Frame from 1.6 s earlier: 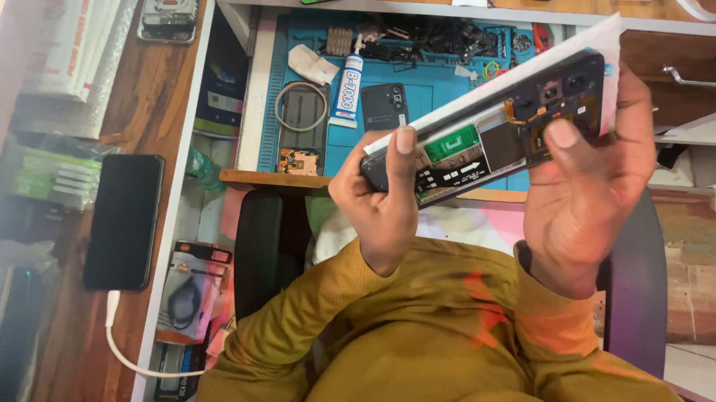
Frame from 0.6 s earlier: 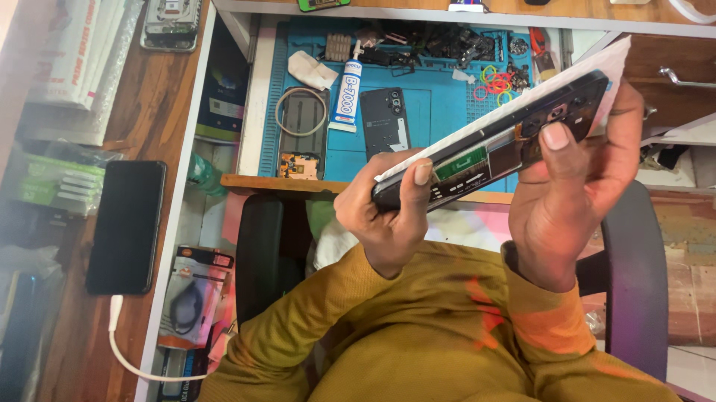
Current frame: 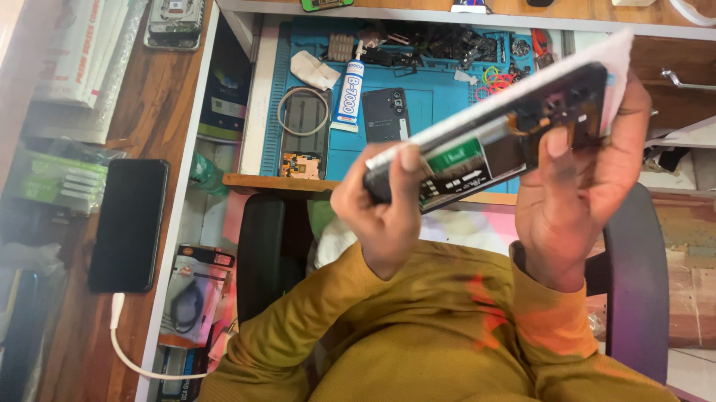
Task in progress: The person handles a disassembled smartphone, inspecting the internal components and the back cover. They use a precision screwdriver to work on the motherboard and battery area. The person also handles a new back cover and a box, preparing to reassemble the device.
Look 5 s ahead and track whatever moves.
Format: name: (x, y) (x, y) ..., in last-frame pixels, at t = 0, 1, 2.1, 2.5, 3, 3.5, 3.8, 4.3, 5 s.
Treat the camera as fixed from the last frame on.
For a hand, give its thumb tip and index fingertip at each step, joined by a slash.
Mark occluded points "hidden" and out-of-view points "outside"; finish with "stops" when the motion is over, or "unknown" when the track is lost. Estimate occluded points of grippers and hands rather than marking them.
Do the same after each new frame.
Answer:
opened smartphone on white foam sleeve: (494, 138) (485, 152) (519, 167) (529, 163) (504, 154) (508, 156) (505, 159) (496, 155) (493, 157)
left hand: (408, 151)/(415, 157) (469, 150)/(454, 99) (488, 179)/(480, 140) (488, 182)/(492, 136) (471, 167)/(464, 125) (477, 169)/(469, 131) (476, 170)/(469, 132) (471, 163)/(461, 116) (467, 165)/(458, 123)
right hand: (550, 133)/(604, 75) (488, 164)/(509, 128) (521, 171)/(594, 131) (532, 166)/(613, 124) (515, 154)/(554, 100) (510, 148)/(544, 112) (503, 144)/(533, 117) (497, 141)/(525, 107) (493, 144)/(519, 111)

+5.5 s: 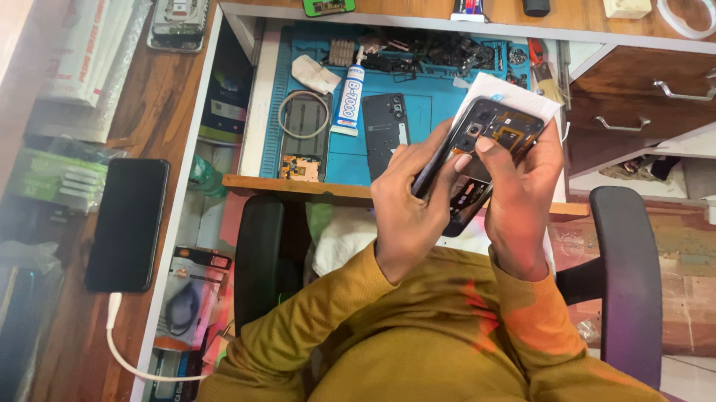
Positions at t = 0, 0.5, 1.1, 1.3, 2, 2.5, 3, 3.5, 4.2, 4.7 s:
opened smartphone on white foam sleeve: (483, 160) (454, 159) (452, 138) (448, 137) (441, 135) stops
silver precision screwdriver: hidden (539, 112) (539, 112) (539, 112) (539, 112) (539, 112) (539, 112) (540, 104) (431, 118) (419, 115)
small curved white strip: (566, 132) (566, 132) (566, 132) (566, 132) hidden hidden (605, 100) hidden hidden hidden
left hand: (463, 159)/(452, 118) (440, 139)/(432, 115) (366, 108)/(370, 102) (361, 114)/(361, 107) (391, 174)/(374, 114) (389, 163)/(375, 112) (390, 161)/(377, 113) (387, 161)/(375, 109) (391, 162)/(377, 115) (390, 171)/(378, 124)
right hand: (484, 137)/(509, 102) (464, 142)/(464, 107) (464, 118)/(475, 90) (458, 116)/(470, 91) (538, 114)/(550, 109) (543, 113)/(549, 104) (621, 110)/(666, 65) (539, 118)/(549, 110) (421, 126)/(444, 81) (415, 124)/(437, 80)

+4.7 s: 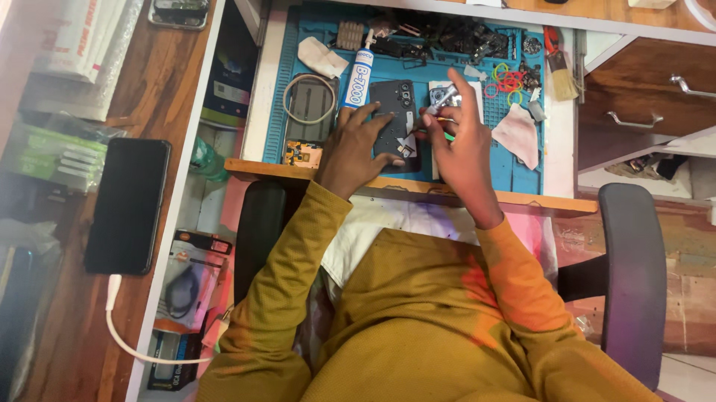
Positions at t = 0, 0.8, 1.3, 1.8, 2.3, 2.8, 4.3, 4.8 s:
silver precision screwdriver: (436, 107) (430, 109) (432, 110) (434, 111) (437, 109) (441, 107) (520, 107) (512, 103)
left hand: (399, 164)/(388, 115) (400, 167)/(388, 117) (398, 166)/(388, 118) (407, 145)/(395, 135) (401, 138)/(394, 136) (400, 136)/(393, 133) (430, 149)/(443, 127) (457, 141)/(451, 139)
right hand: (427, 117)/(453, 72) (424, 119)/(448, 70) (426, 119)/(452, 73) (429, 118)/(453, 77) (431, 115)/(457, 76) (436, 111)/(463, 72) (518, 108)/(543, 87) (513, 101)/(533, 85)

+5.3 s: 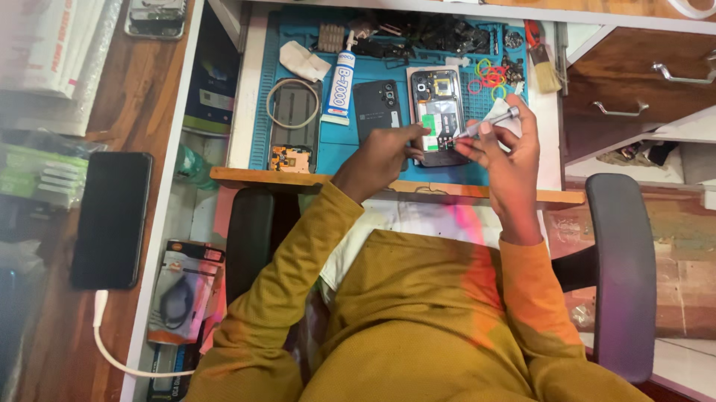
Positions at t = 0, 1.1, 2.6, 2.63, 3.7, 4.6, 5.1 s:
silver precision screwdriver: (484, 125) (489, 112) (458, 124) (458, 124) (434, 128) (423, 130) (424, 130)
left hand: (408, 150)/(427, 137) (416, 143)/(427, 127) (404, 146)/(421, 128) (404, 146)/(421, 128) (386, 134)/(397, 128) (383, 159)/(417, 129) (382, 160)/(417, 133)
right hand: (484, 125)/(509, 95) (491, 113)/(513, 89) (454, 124)/(477, 91) (454, 124)/(478, 91) (437, 136)/(438, 103) (431, 136)/(419, 108) (435, 131)/(417, 107)

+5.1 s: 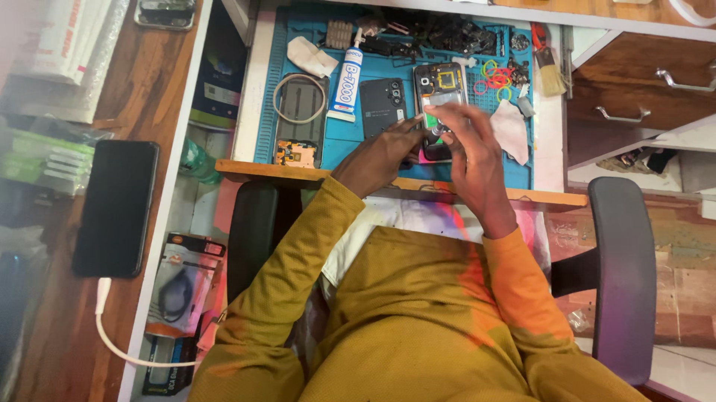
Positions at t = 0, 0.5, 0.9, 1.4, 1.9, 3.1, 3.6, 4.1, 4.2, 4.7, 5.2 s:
silver precision screwdriver: (439, 130) (442, 127) (441, 127) (446, 126) (475, 121) (466, 125) (519, 121) (511, 123) stops
left hand: (392, 159)/(429, 132) (398, 157)/(431, 131) (396, 155)/(430, 127) (408, 151)/(422, 134) (407, 150)/(413, 148) (412, 151)/(413, 151) (427, 157)/(463, 130) (428, 161)/(461, 135) (428, 160)/(460, 135) (432, 159)/(459, 135) (434, 157)/(458, 130)
right hand: (449, 131)/(434, 106) (440, 137)/(438, 104) (451, 134)/(435, 102) (438, 135)/(445, 99) (463, 124)/(503, 82) (456, 129)/(494, 84) (510, 119)/(557, 89) (498, 119)/(542, 86) stops

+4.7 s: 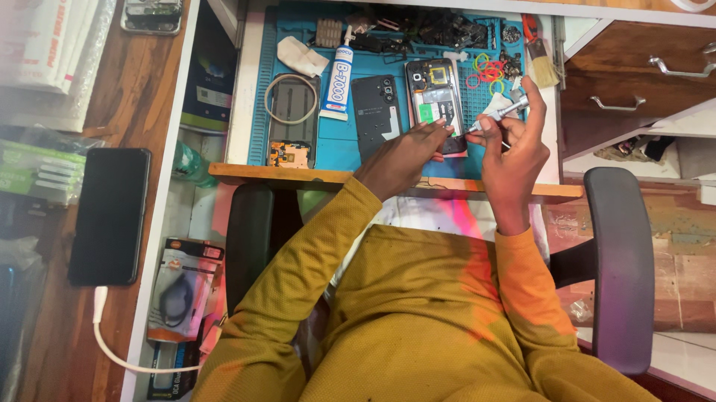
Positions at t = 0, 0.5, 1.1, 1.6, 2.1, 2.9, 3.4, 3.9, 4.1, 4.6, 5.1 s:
silver precision screwdriver: (497, 115) (497, 116) (472, 123) (478, 118) (477, 117) (475, 121) (467, 123) (478, 118) (480, 120) (488, 128) (484, 130)
left hand: (422, 155)/(448, 130) (424, 153)/(447, 125) (421, 155)/(446, 133) (423, 155)/(445, 130) (423, 153)/(445, 128) (424, 151)/(444, 129) (426, 155)/(448, 137) (433, 146)/(447, 133) (431, 147)/(445, 136) (431, 150)/(445, 137) (427, 152)/(444, 139)
right hand: (483, 112)/(526, 78) (482, 112)/(526, 77) (477, 125)/(482, 92) (478, 118)/(486, 85) (464, 124)/(481, 89) (458, 125)/(484, 83) (478, 130)/(477, 90) (477, 128)/(483, 89) (475, 125)/(488, 85) (477, 132)/(521, 90) (472, 135)/(513, 90)

